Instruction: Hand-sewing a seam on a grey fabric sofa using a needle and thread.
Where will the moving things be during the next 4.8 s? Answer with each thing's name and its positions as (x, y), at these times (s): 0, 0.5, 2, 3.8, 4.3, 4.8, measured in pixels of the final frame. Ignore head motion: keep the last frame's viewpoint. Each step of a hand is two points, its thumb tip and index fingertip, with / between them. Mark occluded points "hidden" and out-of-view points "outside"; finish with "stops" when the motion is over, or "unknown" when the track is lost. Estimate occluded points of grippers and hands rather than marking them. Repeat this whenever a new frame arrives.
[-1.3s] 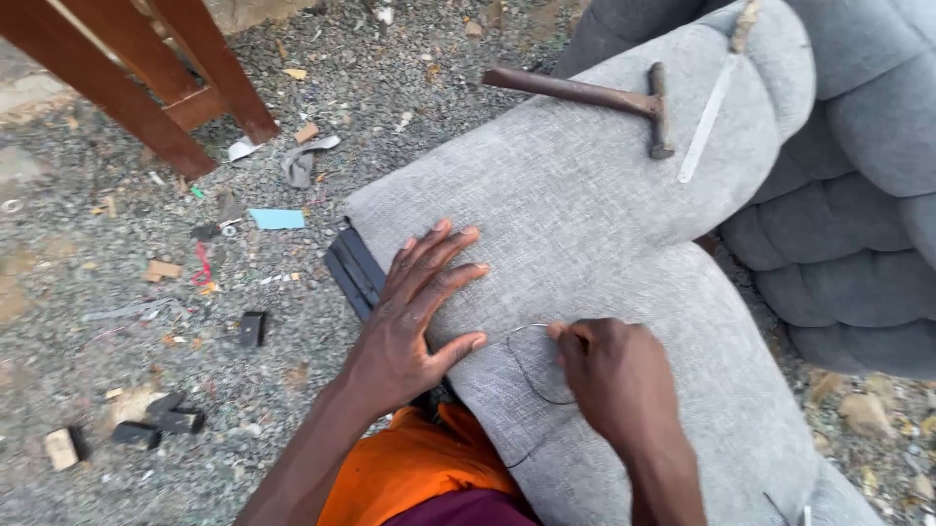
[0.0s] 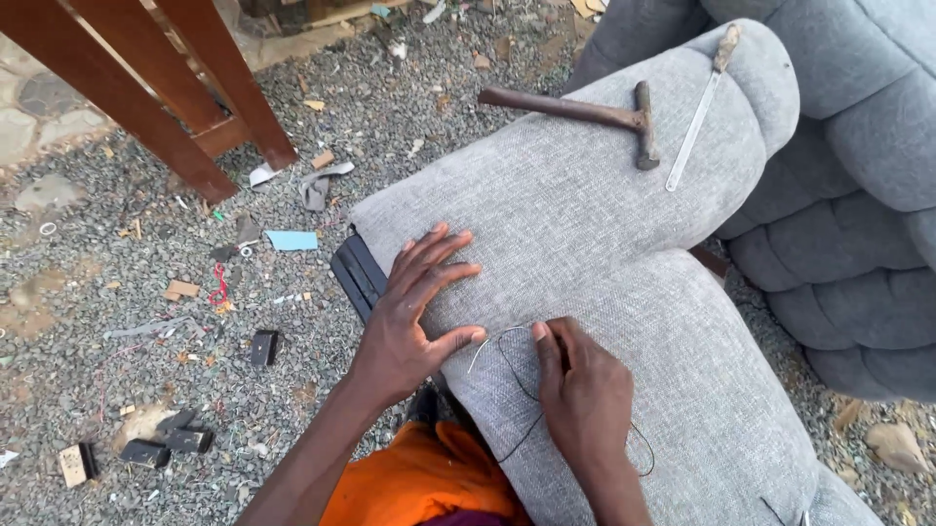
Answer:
curved needle with black thread: (497, 335) (475, 340) (414, 432) hidden hidden (702, 471)
left hand: (490, 332)/(481, 269) (478, 343)/(483, 319) (391, 409)/(386, 458) (425, 458)/(437, 457) (343, 465)/(292, 501) (320, 390)/(319, 373)
right hand: (538, 329)/(540, 346) (512, 327)/(513, 336) (440, 424)/(438, 406) unknown

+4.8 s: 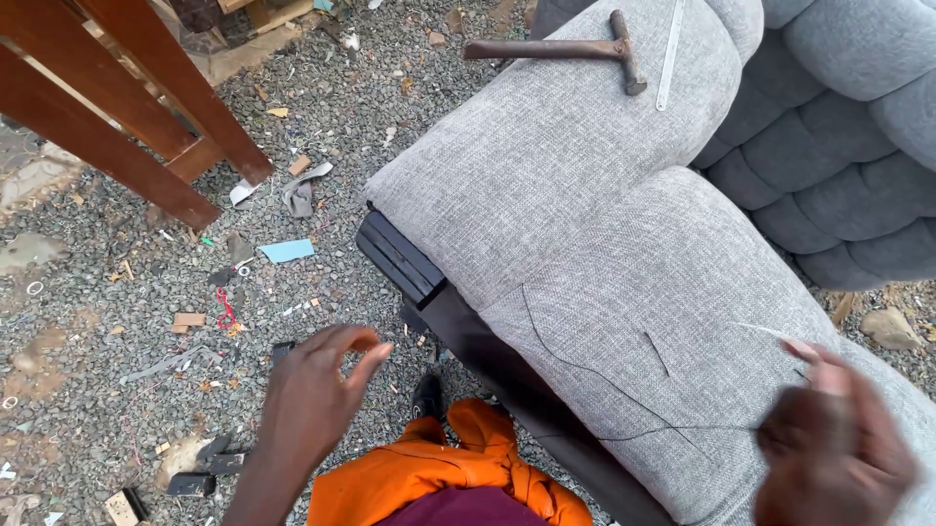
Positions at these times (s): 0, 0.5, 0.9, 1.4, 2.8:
curved needle with black thread: (760, 330) (532, 277) (533, 272) (536, 275) (541, 275)
left hand: (384, 353)/(377, 341) (498, 293)/(478, 284) (502, 289)/(473, 282) stops
right hand: (782, 362)/(753, 338) (568, 282)/(562, 273) (570, 281)/(560, 274) (570, 279)/(560, 274) (566, 273)/(567, 279)

